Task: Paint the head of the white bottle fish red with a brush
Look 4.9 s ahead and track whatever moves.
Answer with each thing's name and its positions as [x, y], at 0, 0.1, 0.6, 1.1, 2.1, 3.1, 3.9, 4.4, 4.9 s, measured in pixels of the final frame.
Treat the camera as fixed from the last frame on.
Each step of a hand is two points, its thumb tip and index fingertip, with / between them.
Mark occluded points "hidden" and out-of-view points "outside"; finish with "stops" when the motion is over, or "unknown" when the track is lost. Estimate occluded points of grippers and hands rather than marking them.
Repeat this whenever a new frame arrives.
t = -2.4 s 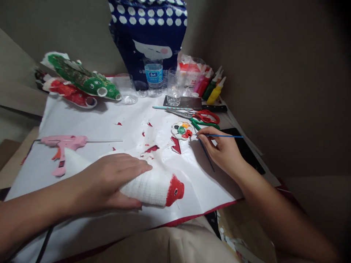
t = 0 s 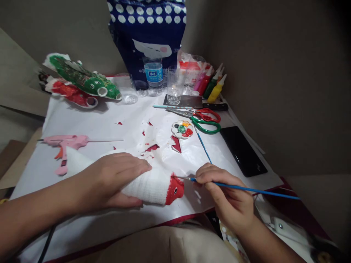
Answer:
long blue paintbrush: [236, 187] [235, 191] [236, 192] [226, 137] [240, 186] [235, 185] [234, 184] [240, 197] [241, 200]
right hand: [208, 183]/[198, 184] [204, 184]/[194, 186] [205, 187]/[194, 189] [208, 134]/[203, 135] [207, 183]/[200, 185] [206, 181]/[198, 183] [205, 180]/[195, 184] [209, 193]/[197, 194] [209, 196]/[196, 201]

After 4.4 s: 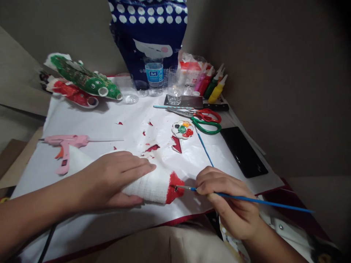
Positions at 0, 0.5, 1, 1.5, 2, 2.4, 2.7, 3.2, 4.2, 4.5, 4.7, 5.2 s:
long blue paintbrush: [241, 198] [242, 201] [223, 136] [223, 137] [243, 205] [245, 206] [246, 208] [247, 209] [240, 200] [236, 188] [239, 197] [245, 204]
right hand: [210, 194]/[197, 195] [210, 197]/[196, 202] [204, 134]/[201, 135] [206, 135]/[201, 135] [210, 194]/[199, 194] [211, 197]/[201, 198] [213, 199]/[202, 200] [213, 202]/[200, 205] [207, 191]/[194, 193] [207, 183]/[196, 184] [209, 192]/[196, 195] [211, 198]/[199, 200]

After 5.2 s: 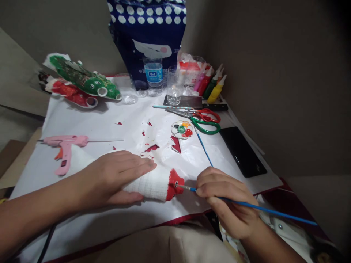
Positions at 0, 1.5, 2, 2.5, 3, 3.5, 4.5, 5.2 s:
long blue paintbrush: [243, 204] [239, 191] [236, 203] [245, 149] [217, 137] [251, 172] [247, 207] [247, 216]
left hand: [143, 192]/[158, 168] [141, 188]/[154, 168] [142, 190]/[159, 169] [140, 183]/[159, 166] [142, 193]/[157, 166] [142, 189]/[159, 163] stops
right hand: [210, 197]/[198, 200] [206, 187]/[199, 186] [204, 195]/[194, 198] [215, 143]/[209, 144] [199, 135]/[197, 135] [215, 162]/[212, 161] [204, 195]/[197, 197] [203, 204]/[195, 208]

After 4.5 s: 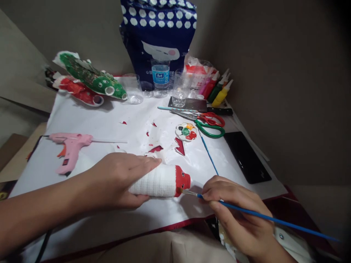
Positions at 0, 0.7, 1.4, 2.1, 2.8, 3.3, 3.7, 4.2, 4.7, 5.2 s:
white bottle fish with red head: [150, 181] [149, 181] [149, 170] [148, 167] [147, 164] [148, 166] [147, 167] [147, 164] stops
long blue paintbrush: [257, 214] [257, 224] [226, 137] [226, 137] [237, 145] [242, 152] [245, 154] [237, 169] [230, 167] [230, 168]
left hand: [146, 189]/[161, 164] [146, 189]/[165, 163] [146, 176]/[159, 154] [141, 173]/[157, 152] [141, 180]/[157, 160] [151, 182]/[156, 158] [155, 179]/[156, 155] [156, 174]/[155, 148] [156, 174]/[157, 152] [155, 175]/[156, 149]
right hand: [210, 199]/[204, 201] [209, 209]/[201, 213] [206, 134]/[205, 137] [205, 133]/[204, 136] [214, 138]/[211, 140] [214, 145]/[210, 146] [213, 146]/[211, 148] [204, 161]/[201, 165] [199, 160]/[195, 165] [199, 162]/[196, 169]

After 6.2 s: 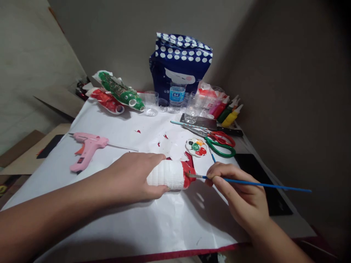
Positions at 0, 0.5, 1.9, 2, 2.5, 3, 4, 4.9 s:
long blue paintbrush: [248, 183] [252, 195] [234, 155] [233, 155] [260, 175] [252, 191] [255, 200] [253, 202]
right hand: [213, 175]/[209, 182] [216, 186]/[211, 193] [213, 151]/[212, 152] [213, 151]/[211, 153] [224, 165]/[220, 169] [215, 183]/[210, 187] [214, 189]/[208, 193] [215, 191]/[207, 194]

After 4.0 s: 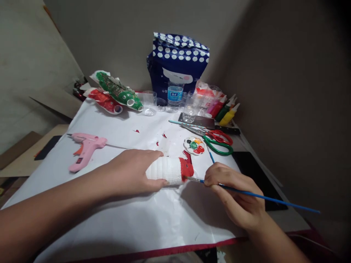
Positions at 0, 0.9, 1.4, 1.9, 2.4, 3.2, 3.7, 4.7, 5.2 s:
long blue paintbrush: [250, 194] [248, 196] [263, 170] [231, 153] [254, 185] [251, 202] [252, 201] [250, 199] [253, 198]
right hand: [212, 185]/[205, 189] [212, 187]/[204, 190] [228, 157]/[223, 159] [211, 150]/[211, 153] [218, 174]/[213, 173] [212, 191]/[203, 192] [213, 189]/[205, 191] [212, 189]/[203, 191] [213, 187]/[206, 188]

